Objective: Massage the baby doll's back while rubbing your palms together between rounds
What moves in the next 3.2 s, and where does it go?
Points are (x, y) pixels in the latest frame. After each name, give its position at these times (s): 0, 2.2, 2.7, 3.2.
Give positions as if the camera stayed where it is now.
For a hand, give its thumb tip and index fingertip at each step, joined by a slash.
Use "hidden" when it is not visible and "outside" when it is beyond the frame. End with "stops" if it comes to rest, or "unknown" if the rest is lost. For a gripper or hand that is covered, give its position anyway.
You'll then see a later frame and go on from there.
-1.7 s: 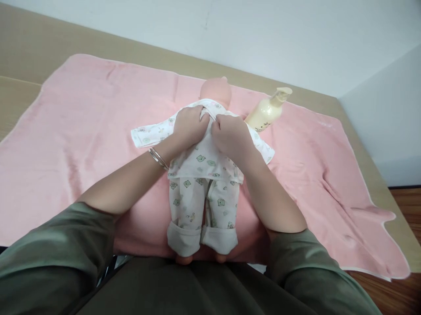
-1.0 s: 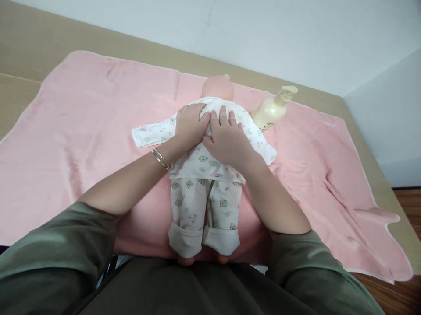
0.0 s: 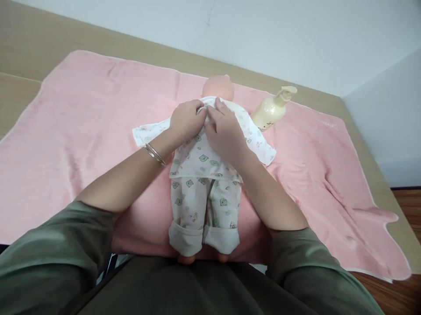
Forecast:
left hand: (202, 109)/(206, 115) (286, 50)/(304, 69) (256, 50)/(245, 78) (194, 1)/(225, 40)
right hand: (210, 120)/(203, 105) (261, 77)/(259, 67) (270, 81)/(260, 86) (276, 90)/(263, 91)

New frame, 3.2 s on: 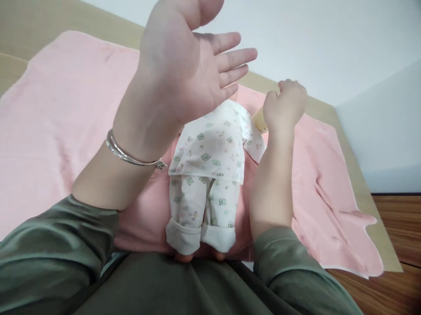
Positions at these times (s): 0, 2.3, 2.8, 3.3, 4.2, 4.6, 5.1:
left hand: outside/(239, 38) (185, 44)/outside (295, 149)/(327, 89) (208, 90)/outside (204, 90)/(212, 91) (202, 107)/(212, 107) (201, 109)/(211, 107)

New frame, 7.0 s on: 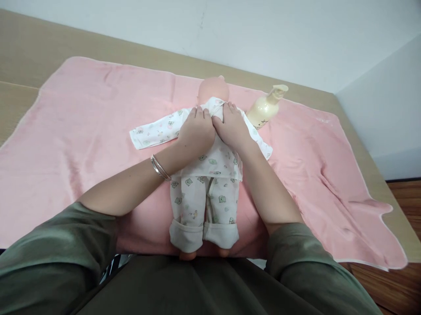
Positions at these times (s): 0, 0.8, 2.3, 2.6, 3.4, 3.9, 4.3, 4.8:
left hand: (209, 124)/(211, 118) (210, 120)/(209, 121) (210, 120)/(211, 119) (203, 112)/(204, 113) (201, 109)/(202, 119) (205, 116)/(206, 116) (201, 109)/(203, 115) (200, 116)/(202, 120)
right hand: (216, 117)/(223, 104) (219, 113)/(219, 110) (217, 114)/(215, 117) (213, 118)/(212, 120) (205, 120)/(202, 107) (210, 115)/(218, 104) (212, 119)/(213, 121) (213, 119)/(213, 127)

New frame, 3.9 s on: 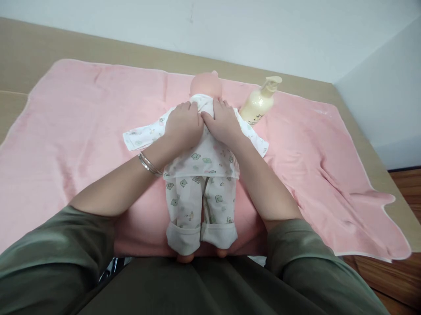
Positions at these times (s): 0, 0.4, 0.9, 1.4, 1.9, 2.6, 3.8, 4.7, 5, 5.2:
left hand: (197, 113)/(199, 113) (193, 106)/(196, 112) (192, 113)/(196, 117) (195, 114)/(198, 118) (201, 110)/(203, 103) (184, 86)/(193, 76) (189, 89)/(194, 80) unknown
right hand: (203, 111)/(211, 100) (204, 115)/(206, 117) (205, 115)/(206, 124) (206, 113)/(207, 109) (207, 109)/(209, 98) (193, 123)/(186, 99) (192, 125)/(184, 107) (258, 71)/(260, 49) (260, 70)/(247, 77) (256, 74)/(245, 81)

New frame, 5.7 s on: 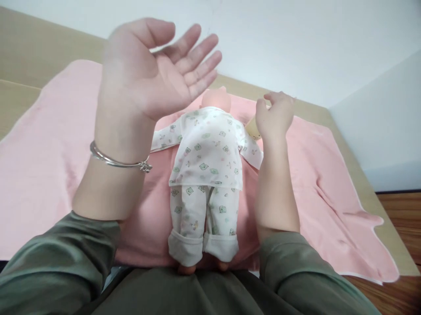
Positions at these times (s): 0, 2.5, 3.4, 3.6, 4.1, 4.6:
left hand: (170, 36)/(197, 29) (202, 79)/(257, 120) (196, 109)/(203, 107) (198, 109)/(204, 108) (204, 108)/(211, 114) unknown
right hand: (262, 100)/(258, 96) (210, 122)/(214, 67) (204, 139)/(209, 119) (209, 131)/(206, 113) (205, 136)/(207, 117) (208, 134)/(212, 117)

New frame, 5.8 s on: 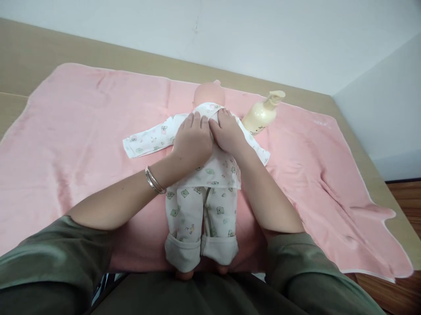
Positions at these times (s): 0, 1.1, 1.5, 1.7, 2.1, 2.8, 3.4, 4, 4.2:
left hand: (208, 129)/(209, 119) (202, 121)/(199, 116) (203, 122)/(199, 114) (202, 123)/(198, 112) (206, 129)/(204, 114) (208, 129)/(209, 121) (203, 132)/(204, 133) (201, 120)/(201, 122) (202, 120)/(202, 116)
right hand: (212, 118)/(214, 113) (214, 127)/(214, 137) (214, 119)/(213, 116) (214, 120)/(213, 118) (215, 120)/(213, 117) (214, 117)/(213, 120) (215, 120)/(214, 118) (210, 126)/(209, 130) (211, 122)/(214, 111)

